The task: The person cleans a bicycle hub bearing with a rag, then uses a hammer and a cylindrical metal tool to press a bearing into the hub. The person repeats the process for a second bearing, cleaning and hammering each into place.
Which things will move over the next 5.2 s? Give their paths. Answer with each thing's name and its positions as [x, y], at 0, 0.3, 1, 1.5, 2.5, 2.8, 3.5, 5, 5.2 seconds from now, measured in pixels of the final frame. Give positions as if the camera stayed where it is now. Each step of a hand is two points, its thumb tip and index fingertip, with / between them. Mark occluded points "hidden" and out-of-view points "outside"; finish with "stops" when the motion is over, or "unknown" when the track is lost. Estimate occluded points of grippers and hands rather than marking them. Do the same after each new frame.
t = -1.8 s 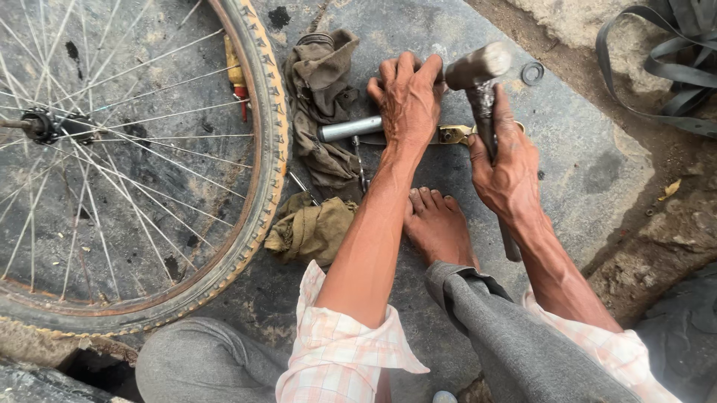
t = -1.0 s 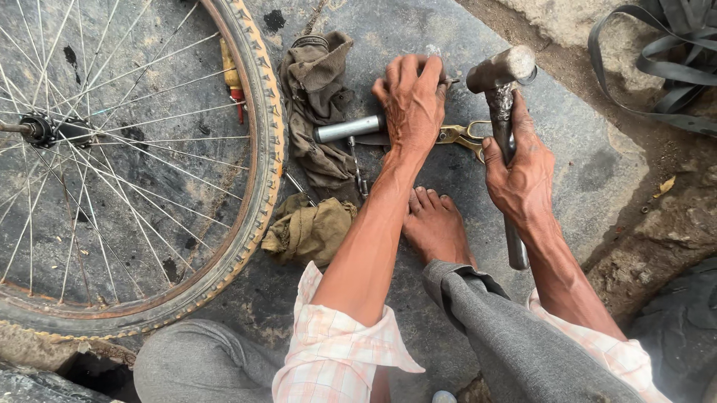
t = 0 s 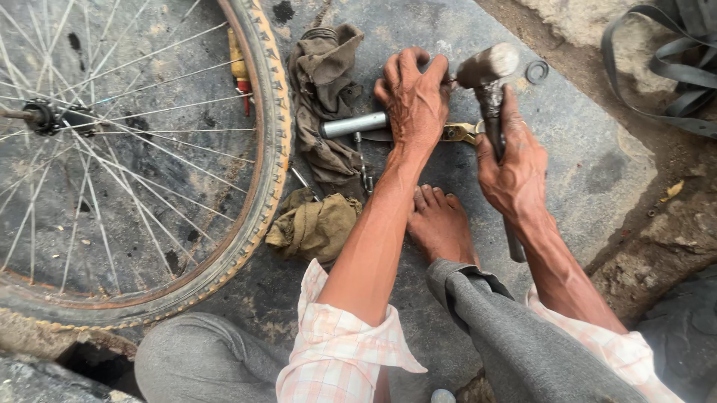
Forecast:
metal hammer: [491, 113] [490, 115] [504, 113] [499, 110] [501, 107] [497, 112] [515, 113] [490, 113] [502, 118]
small cylindrical metal tool: [450, 84] [452, 81] [457, 74] [459, 74] [462, 74] [459, 74] [463, 71] [449, 78] [454, 74]
left hand: [445, 83]/[444, 76] [449, 84]/[445, 76] [450, 84]/[448, 73] [452, 73]/[451, 71] [447, 72]/[447, 68] [448, 70]/[449, 66] [464, 78]/[460, 67] [447, 86]/[445, 78] [454, 83]/[452, 70]
right hand: [484, 138]/[514, 84] [482, 140]/[515, 87] [493, 139]/[526, 85] [490, 138]/[520, 81] [493, 135]/[524, 80] [490, 137]/[523, 82] [505, 137]/[539, 83] [482, 138]/[511, 86] [492, 142]/[524, 90]

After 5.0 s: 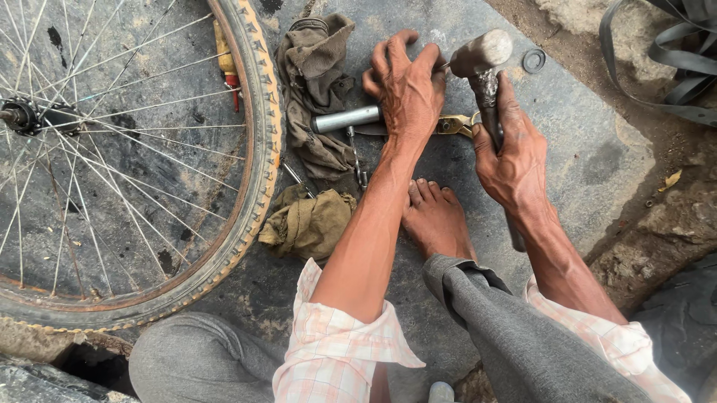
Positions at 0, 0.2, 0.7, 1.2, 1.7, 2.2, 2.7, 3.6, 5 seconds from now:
left hand: [442, 76]/[440, 68] [449, 73]/[447, 60] [439, 77]/[435, 59] [441, 74]/[439, 66] [430, 71]/[437, 63] [426, 75]/[434, 63] [434, 78]/[436, 58] [425, 72]/[429, 64] [433, 82]/[431, 66]

